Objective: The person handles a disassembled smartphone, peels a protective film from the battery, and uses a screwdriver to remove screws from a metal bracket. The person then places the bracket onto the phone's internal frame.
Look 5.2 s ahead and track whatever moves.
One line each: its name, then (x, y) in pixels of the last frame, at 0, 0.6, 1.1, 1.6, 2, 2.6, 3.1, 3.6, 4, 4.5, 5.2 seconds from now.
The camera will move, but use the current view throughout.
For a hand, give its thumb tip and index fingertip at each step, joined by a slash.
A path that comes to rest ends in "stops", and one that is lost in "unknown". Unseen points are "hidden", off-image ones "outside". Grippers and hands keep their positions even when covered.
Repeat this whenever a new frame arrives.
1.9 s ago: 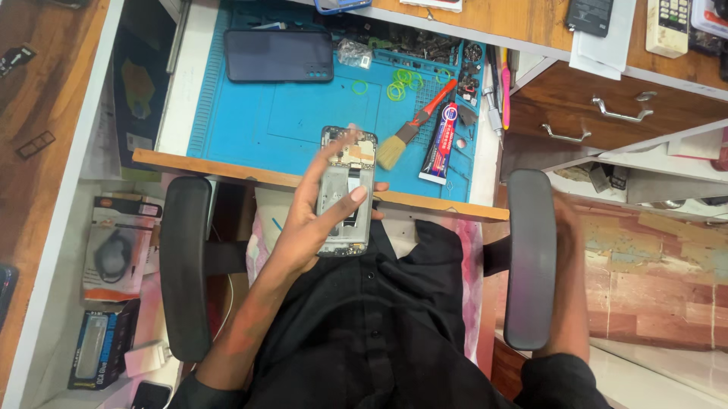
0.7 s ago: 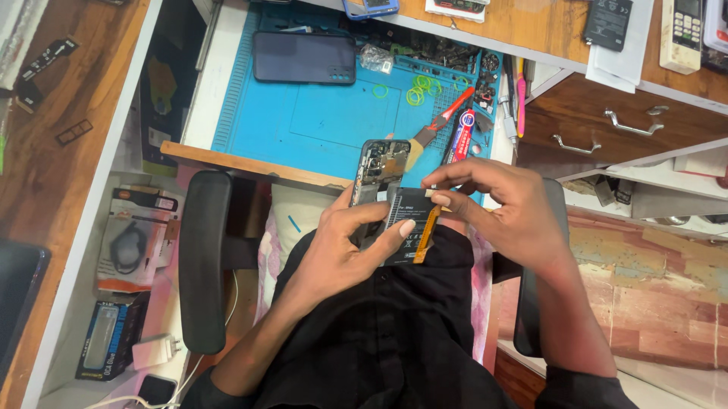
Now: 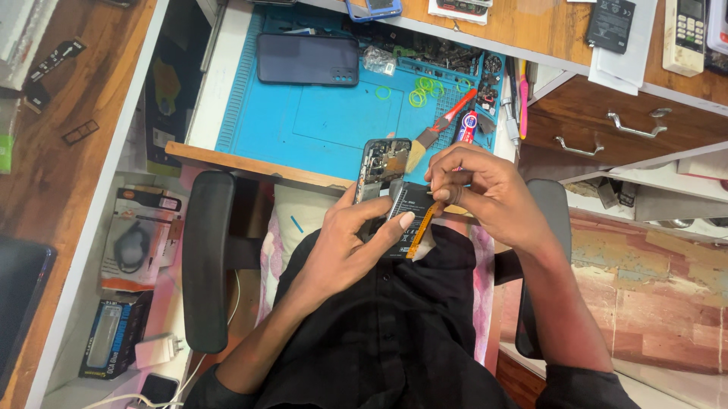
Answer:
disassembled smartphone: (379, 193) (376, 191) (363, 183) (362, 183) (361, 185) (359, 186) (361, 186) (360, 186) (361, 186) (360, 189) (365, 199)
black phone battery with orange strip: (412, 220) (412, 221) (402, 206) (398, 204) (396, 203) (392, 205) (393, 207) (393, 206) (392, 205) (396, 209) (386, 216)
left hand: (407, 221)/(401, 212) (406, 222)/(401, 211) (398, 215)/(391, 199) (396, 220)/(387, 208) (396, 218)/(387, 203) (391, 214)/(385, 199) (394, 217)/(390, 202) (393, 218)/(387, 201) (393, 216)/(387, 200) (391, 214)/(385, 200) (324, 187)/(319, 130)
right hand: (436, 191)/(435, 183) (455, 188)/(453, 186) (449, 181)/(445, 171) (436, 179)/(432, 168) (428, 178)/(427, 168) (426, 179)/(437, 156) (421, 173)/(428, 162) (426, 178)/(430, 163) (421, 177)/(424, 172) (441, 178)/(432, 168) (416, 186)/(411, 173)

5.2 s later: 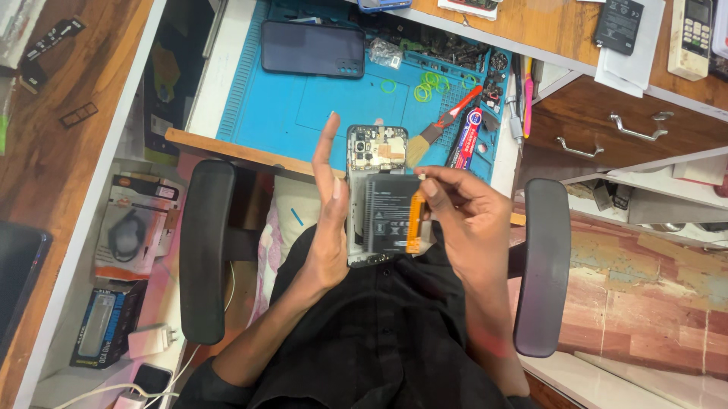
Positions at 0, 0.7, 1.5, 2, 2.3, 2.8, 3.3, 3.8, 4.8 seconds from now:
disassembled smartphone: (375, 195) (379, 199) (374, 192) (371, 192) (371, 193) (388, 208) stops
black phone battery with orange strip: (394, 214) (380, 217) (377, 212) (371, 211) (372, 211) (386, 226) (382, 228) stops
left hand: (336, 181)/(330, 124) (385, 200)/(343, 121) (378, 194)/(332, 117) (375, 191)/(331, 114) (371, 184)/(336, 110) (393, 200)/(366, 127) (379, 186)/(383, 168) (380, 183)/(377, 167) (385, 195)/(370, 171)
right hand: (425, 184)/(420, 170) (397, 210)/(421, 156) (394, 220)/(421, 158) (392, 207)/(402, 168) (415, 195)/(414, 164) (423, 160)/(421, 139) (418, 167)/(417, 144) (415, 170)/(414, 145) (401, 194)/(412, 142)

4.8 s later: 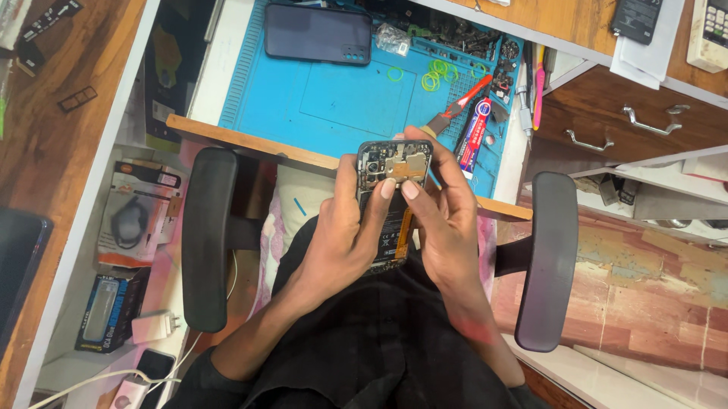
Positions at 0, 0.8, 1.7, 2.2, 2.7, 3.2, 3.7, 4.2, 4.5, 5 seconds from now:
right hand: (405, 186)/(417, 132) (404, 189)/(406, 139) (403, 190)/(409, 144) (401, 189)/(405, 143) (404, 189)/(412, 150) (403, 190)/(408, 150) (412, 188)/(409, 149) (416, 193)/(413, 151) (419, 196)/(414, 148) (410, 197)/(411, 152)

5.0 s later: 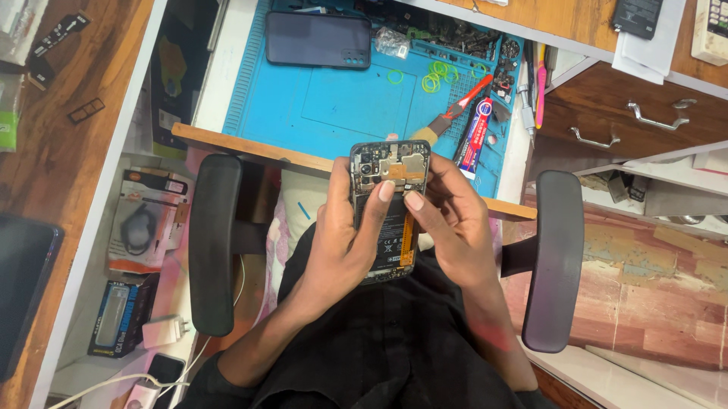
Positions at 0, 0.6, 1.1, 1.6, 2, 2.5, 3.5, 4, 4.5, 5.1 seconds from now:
disassembled smartphone: (387, 210) (384, 205) (386, 204) (376, 196) (374, 196) (377, 198) (380, 211) (381, 209) (377, 207) (374, 206)
left hand: (386, 186)/(376, 168) (383, 188)/(369, 160) (392, 202)/(372, 181) (384, 196)/(363, 174) (377, 191)/(357, 169) (376, 192)/(359, 166) (378, 189)/(365, 161) (382, 189)/(367, 163) (377, 192)/(360, 163) (374, 190)/(358, 170)
right hand: (411, 200)/(411, 155) (415, 196)/(425, 183) (415, 196)/(424, 192) (400, 193)/(406, 181) (400, 201)/(413, 177) (400, 197)/(418, 166) (412, 198)/(417, 165) (413, 192)/(414, 163) (406, 189)/(409, 158) (406, 189)/(404, 158)

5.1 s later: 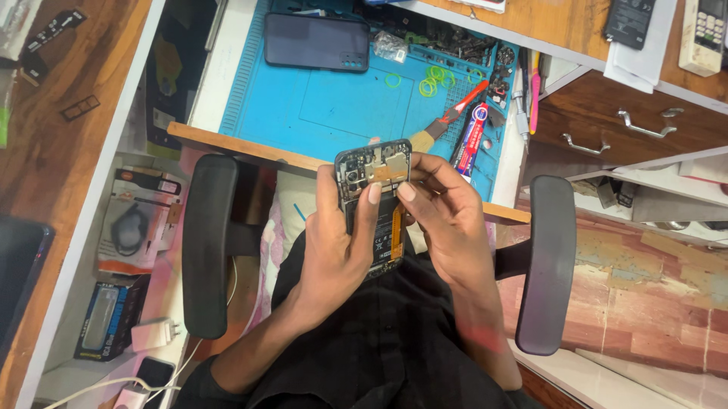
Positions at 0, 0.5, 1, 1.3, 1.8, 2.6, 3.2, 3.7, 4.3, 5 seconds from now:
disassembled smartphone: (373, 207) (371, 213) (347, 203) (353, 200) (356, 242) (351, 240) (358, 225) (366, 223) stops
black phone battery with orange strip: (374, 227) (371, 232) (353, 222) (362, 217) (373, 257) (366, 257) hidden hidden hidden hidden
left hand: (373, 191)/(358, 172) (379, 196)/(356, 168) (355, 177)/(336, 143) (270, 157)/(343, 121) (274, 206)/(331, 206) (305, 241)/(325, 204) (373, 213)/(349, 181) (387, 198)/(367, 187) (391, 197)/(370, 178) (390, 198)/(371, 180)
right hand: (404, 190)/(402, 160) (393, 194)/(399, 163) (388, 222)/(390, 184) (394, 249)/(374, 233) (415, 267)/(391, 250) (399, 268)/(367, 257) (406, 232)/(397, 223) (403, 239)/(396, 227) (397, 235)/(395, 227) (395, 233)/(393, 228)

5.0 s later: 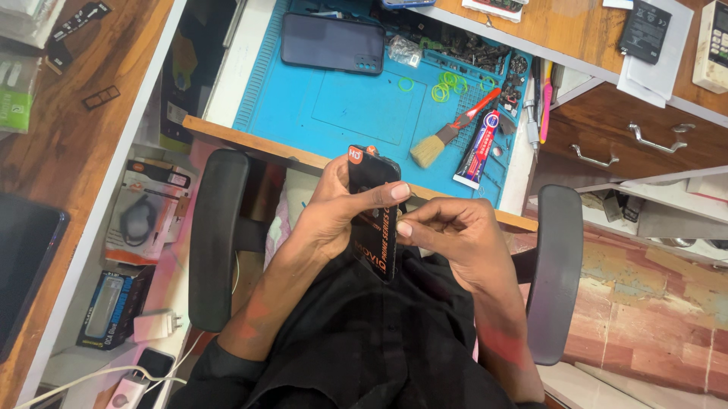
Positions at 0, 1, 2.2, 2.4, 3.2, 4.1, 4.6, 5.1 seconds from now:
disassembled smartphone: (374, 212) (373, 212) (371, 211) (371, 210) (372, 211) (373, 210) (360, 190) (368, 172)
left hand: (403, 193)/(383, 175) (404, 195)/(382, 173) (402, 194)/(381, 173) (401, 193)/(379, 175) (401, 191)/(382, 170) (404, 189)/(384, 169) (375, 150)/(362, 155) (360, 143)/(358, 118)
right hand: (405, 229)/(403, 224) (403, 229)/(402, 224) (401, 227)/(401, 221) (401, 227)/(401, 221) (401, 227)/(401, 221) (405, 224)/(403, 218) (395, 234)/(391, 207) (385, 210)/(375, 198)

